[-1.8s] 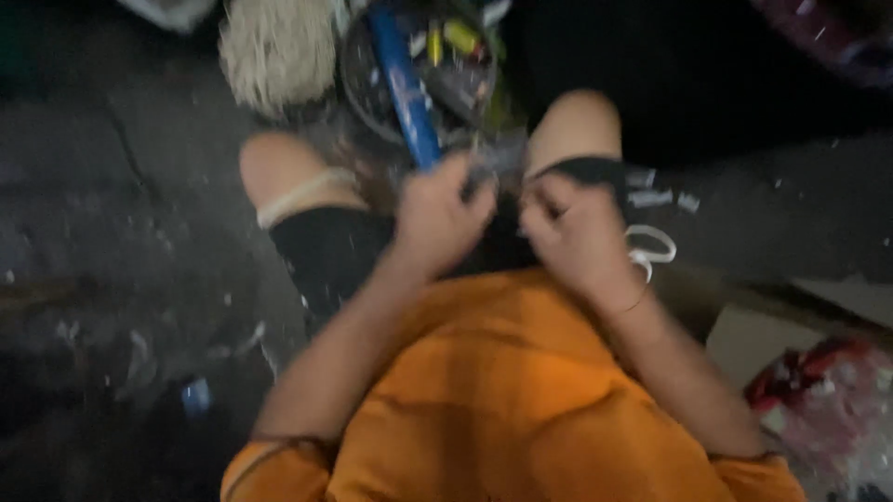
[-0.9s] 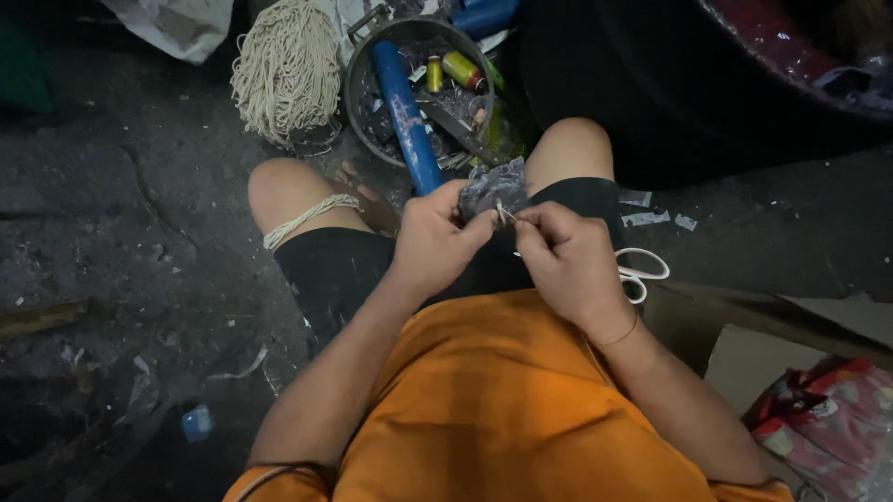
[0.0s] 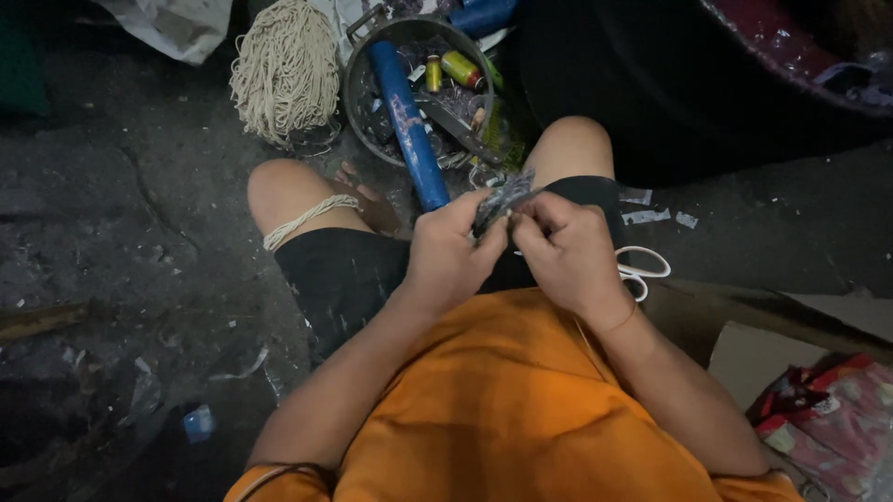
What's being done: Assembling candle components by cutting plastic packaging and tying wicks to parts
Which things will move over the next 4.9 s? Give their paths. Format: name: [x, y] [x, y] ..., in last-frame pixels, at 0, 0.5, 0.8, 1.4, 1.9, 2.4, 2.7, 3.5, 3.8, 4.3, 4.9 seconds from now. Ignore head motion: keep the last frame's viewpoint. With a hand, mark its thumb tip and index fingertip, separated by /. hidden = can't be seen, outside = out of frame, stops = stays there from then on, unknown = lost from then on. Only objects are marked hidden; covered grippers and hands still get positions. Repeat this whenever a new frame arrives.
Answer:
speckled dark plastic packet: [502, 202] [469, 201] [478, 219] [476, 190] [482, 197] [482, 199] [494, 204] [483, 220] [481, 219] [494, 230] [493, 229]
short white wick string: [508, 215] [498, 214] [493, 214] [481, 214] [487, 219] [486, 219] [488, 218] [495, 216] [491, 210] [514, 195] [511, 197]
thin wooden stick: [535, 204] [556, 193] [521, 195] [497, 226] [499, 227] [499, 227] hidden hidden hidden hidden hidden
left hand: [502, 219]/[500, 195] [438, 203]/[457, 205] [442, 226]/[475, 226] [464, 211]/[446, 182] [478, 222]/[466, 191] [477, 225]/[467, 194] [486, 223]/[485, 199] [455, 223]/[489, 228] [449, 222]/[485, 214] [495, 216]/[497, 210] [508, 233]/[513, 225]
right hand: [524, 217]/[515, 220] [566, 204]/[556, 194] [541, 204]/[526, 200] [509, 242]/[500, 241] [511, 236]/[497, 232] [509, 235]/[500, 232] [514, 231]/[505, 234] [496, 214]/[490, 187] [511, 197]/[501, 194] [573, 154]/[565, 146] [522, 179]/[531, 182]

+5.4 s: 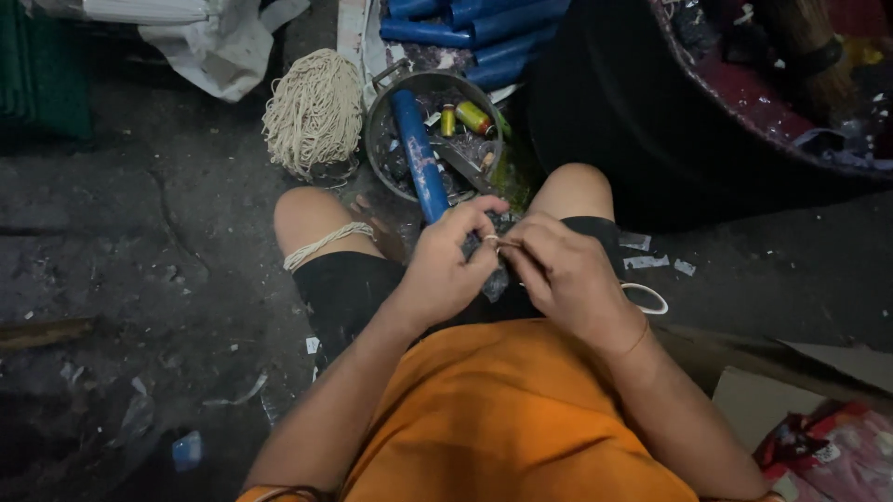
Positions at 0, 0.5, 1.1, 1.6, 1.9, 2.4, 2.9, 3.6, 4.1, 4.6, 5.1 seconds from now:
speckled dark plastic packet: [493, 265] [494, 272] [488, 257] [489, 256] [492, 259] [492, 264] [497, 257] [490, 270] [477, 232] [484, 245] [510, 203]
short white wick string: [494, 241] [501, 257] [496, 245] [496, 230] [500, 239] [503, 247] [506, 241] [505, 252] [468, 201] hidden hidden
thin wooden stick: [513, 245] [538, 254] [566, 264] [533, 255] [515, 249] hidden hidden hidden hidden hidden [546, 305]
left hand: [493, 243]/[495, 244] [508, 257]/[506, 255] [494, 244]/[502, 246] [483, 236]/[490, 241] [486, 236]/[495, 246] [493, 249]/[501, 246] [493, 245]/[497, 244] [497, 262]/[498, 258] [453, 210]/[463, 219] [459, 264]/[462, 212] [499, 227]/[495, 216]
right hand: [502, 246]/[498, 245] [498, 246]/[520, 226] [501, 248]/[499, 239] [538, 231]/[515, 229] [517, 250]/[507, 242] [517, 253]/[505, 249] [513, 242]/[505, 234] [513, 253]/[514, 241] [478, 277]/[485, 271] [504, 274]/[495, 268] [529, 241]/[512, 231]

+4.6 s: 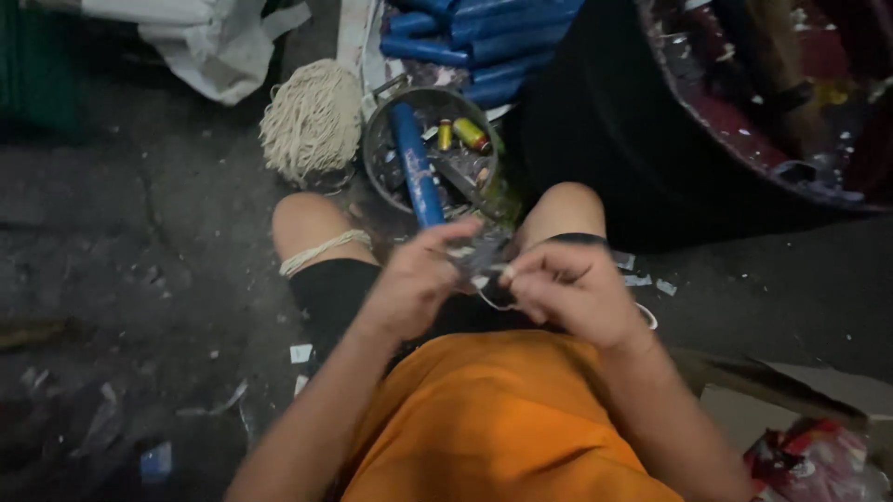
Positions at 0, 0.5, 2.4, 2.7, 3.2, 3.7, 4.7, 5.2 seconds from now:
speckled dark plastic packet: [483, 257] [509, 217] [672, 68] stops
flat grey plastic packet: hidden hidden [848, 127] [848, 127] [825, 141] outside [491, 280] hidden
left hand: [464, 271]/[469, 221] [502, 238]/[497, 227] [714, 99]/[706, 84] [709, 103]/[695, 96] [721, 110]/[703, 100] [747, 93]/[742, 80] [502, 258]/[503, 256] unknown
right hand: [511, 282]/[502, 276] [536, 252]/[519, 241] outside [883, 67]/[886, 78] [858, 98]/[865, 101] outside [791, 131]/[793, 126] [737, 145]/[732, 151]

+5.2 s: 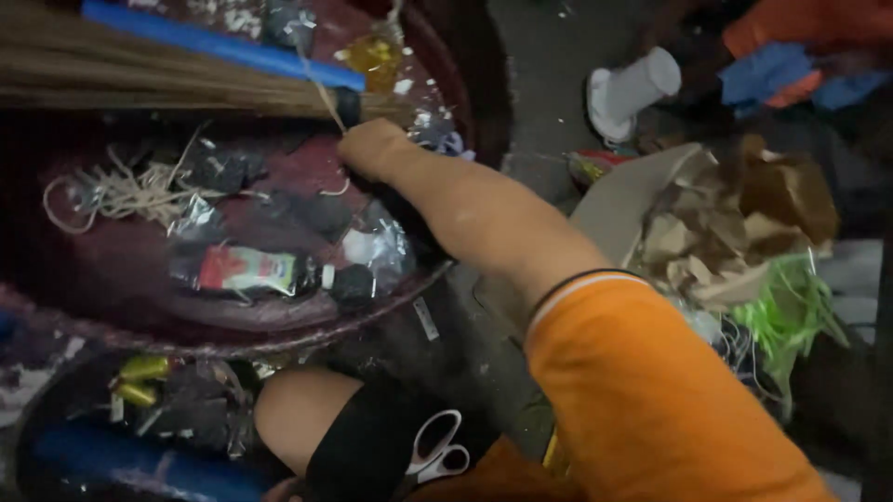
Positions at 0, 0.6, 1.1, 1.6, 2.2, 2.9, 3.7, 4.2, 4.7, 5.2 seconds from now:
thin wooden stick: hidden hidden hidden hidden hidden hidden outside outside [265, 493] outside
flat grey plastic packet: [324, 216] [315, 301] [301, 438] outside outside outside outside outside outside outside
right hand: [355, 154]/[359, 157] [368, 154]/[373, 138] [308, 470]/[300, 437] outside outside outside outside outside [194, 498]/[193, 492] outside

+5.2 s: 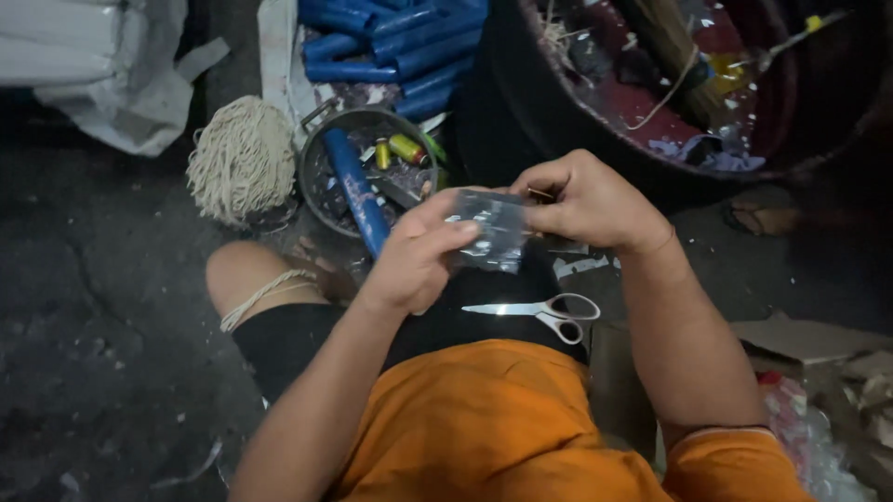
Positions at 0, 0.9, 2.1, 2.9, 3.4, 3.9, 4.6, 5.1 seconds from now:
thin wooden stick: [540, 194] hidden [587, 200] [583, 198] hidden hidden [469, 258] [514, 323]
flat grey plastic packet: [488, 230] [394, 211] [415, 233] [446, 257] [397, 256] [416, 245] [443, 228] [452, 234]
white wick string: [466, 175] [471, 222] [416, 261] [440, 281] hidden hidden [449, 240] [460, 249]
left hand: [473, 227]/[479, 186] [391, 219]/[384, 188] [415, 242]/[405, 210] [438, 271]/[435, 240] [395, 285]/[404, 259] unknown
right hand: [518, 221]/[506, 214] [513, 218]/[508, 220] [652, 134]/[635, 119] [576, 196]/[592, 160] [568, 188]/[561, 180] [515, 214]/[510, 185] [480, 273]/[466, 256] [479, 277]/[468, 269]

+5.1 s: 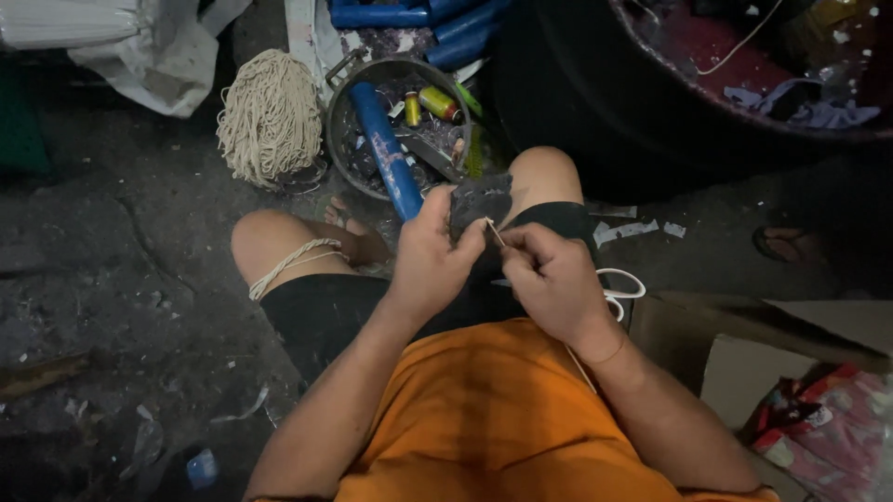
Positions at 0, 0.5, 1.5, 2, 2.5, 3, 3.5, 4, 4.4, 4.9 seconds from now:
thin wooden stick: [544, 304] hidden hidden [549, 348] [547, 343] [551, 349] [546, 347] [552, 356] [551, 356] [539, 344]
flat grey plastic packet: [480, 205] [496, 215] [475, 208] [475, 220] [460, 219] [465, 234] [471, 230] stops
white wick string: [488, 222] hidden hidden hidden [467, 229] [474, 243] hidden hidden hidden hidden
left hand: [476, 221]/[468, 200] [479, 245]/[489, 208] [469, 232]/[458, 201] [472, 242]/[468, 223] [450, 234]/[444, 228] [463, 245]/[455, 236] [460, 252]/[460, 230] [469, 252]/[469, 224] stops
right hand: [508, 253]/[497, 243] [497, 245]/[490, 251] [491, 247]/[480, 245] [496, 250]/[492, 250] [490, 255]/[482, 246] [493, 254]/[485, 254] [483, 252]/[486, 261] [485, 257]/[490, 268] [484, 255]/[486, 263] [483, 246]/[482, 255]

